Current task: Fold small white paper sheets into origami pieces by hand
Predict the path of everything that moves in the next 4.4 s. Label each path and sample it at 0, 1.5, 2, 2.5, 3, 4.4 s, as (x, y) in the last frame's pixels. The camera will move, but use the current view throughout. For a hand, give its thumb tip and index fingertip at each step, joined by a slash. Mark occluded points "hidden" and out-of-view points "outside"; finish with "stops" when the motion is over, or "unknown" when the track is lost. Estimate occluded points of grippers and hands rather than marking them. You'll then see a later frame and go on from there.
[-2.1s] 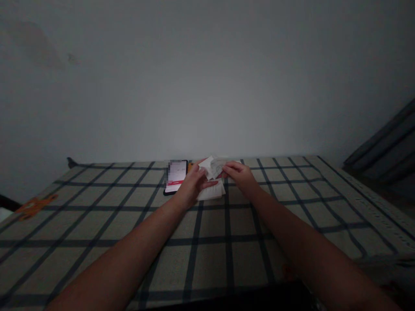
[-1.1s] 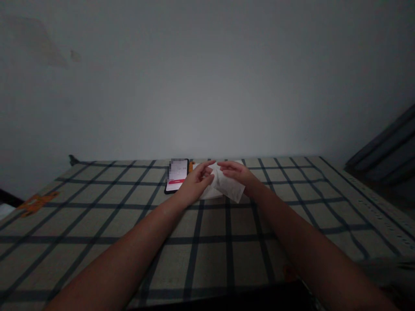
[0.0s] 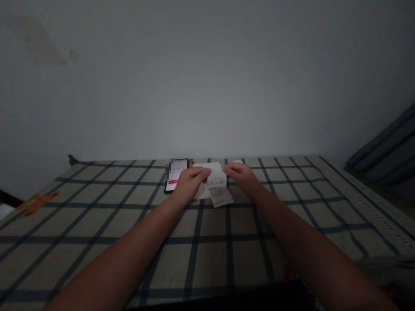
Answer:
small white printed paper sheet: (219, 184) (219, 179) (219, 180) (218, 180) (218, 178) (220, 175)

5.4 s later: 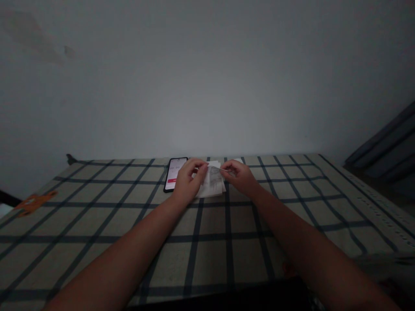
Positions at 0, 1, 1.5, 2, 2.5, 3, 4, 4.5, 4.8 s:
small white printed paper sheet: (214, 175) (215, 172) (215, 179) (214, 173) (215, 177) (218, 179) (220, 181) (219, 182) (216, 179)
left hand: (208, 167)/(209, 168) (216, 170)/(217, 171) (215, 174)/(213, 175) (211, 173)/(214, 167) (218, 178)/(216, 164) (217, 173)/(216, 174) (218, 173)/(218, 178) (214, 171)/(212, 175) (211, 168)/(212, 172)

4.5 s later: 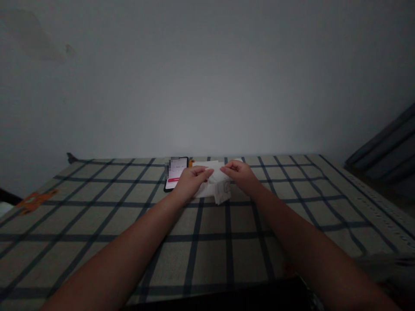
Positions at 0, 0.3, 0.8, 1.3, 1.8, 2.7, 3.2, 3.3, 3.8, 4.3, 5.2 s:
right hand: (219, 170)/(224, 173) (218, 171)/(217, 166) (216, 177)/(216, 176) (220, 168)/(220, 165) (217, 171)/(217, 167) (216, 173)/(215, 172) (216, 174)/(217, 174) (217, 174)/(218, 174) (219, 172)/(218, 167) (217, 175)/(219, 178) (221, 175)/(224, 177)

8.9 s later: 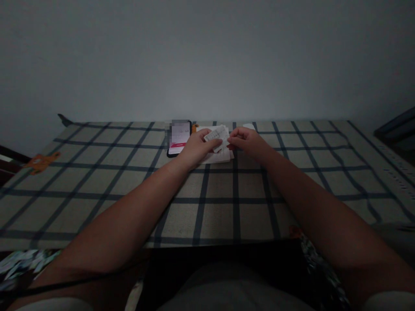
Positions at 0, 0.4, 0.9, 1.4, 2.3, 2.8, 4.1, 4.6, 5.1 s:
small white printed paper sheet: (218, 137) (219, 140) (220, 140) (222, 139) (222, 143) (223, 143) (229, 130) (230, 130) (231, 125)
left hand: (223, 142)/(219, 139) (224, 137)/(220, 139) (226, 138)/(220, 141) (226, 137)/(220, 143) (224, 147)/(218, 155) (225, 146)/(218, 155) (229, 129)/(226, 131) (232, 135)/(228, 136) (228, 128)/(226, 131)
right hand: (226, 140)/(230, 142) (227, 142)/(230, 143) (225, 139)/(228, 144) (226, 137)/(230, 143) (227, 138)/(226, 140) (223, 145)/(227, 147) (226, 137)/(230, 135) (228, 139)/(230, 134) (233, 131)/(235, 134)

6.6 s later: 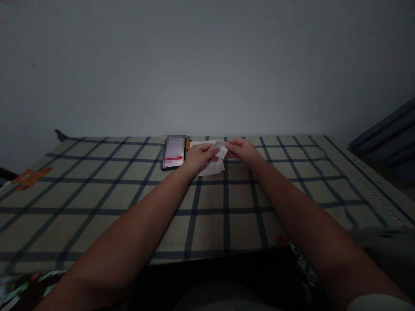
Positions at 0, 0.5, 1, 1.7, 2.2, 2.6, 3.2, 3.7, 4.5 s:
left hand: (223, 149)/(221, 150) (218, 143)/(217, 147) (213, 139)/(211, 143) (209, 137)/(210, 142) (218, 148)/(216, 146) (218, 149)/(219, 148) (219, 142)/(218, 144) (217, 152)/(221, 144) (222, 154)/(221, 145)
right hand: (222, 146)/(225, 147) (220, 154)/(220, 152) (222, 151)/(219, 146) (224, 149)/(227, 141) (224, 145)/(230, 142) (222, 149)/(223, 148) (222, 149)/(220, 151) (222, 146)/(227, 150) (221, 150)/(220, 152)

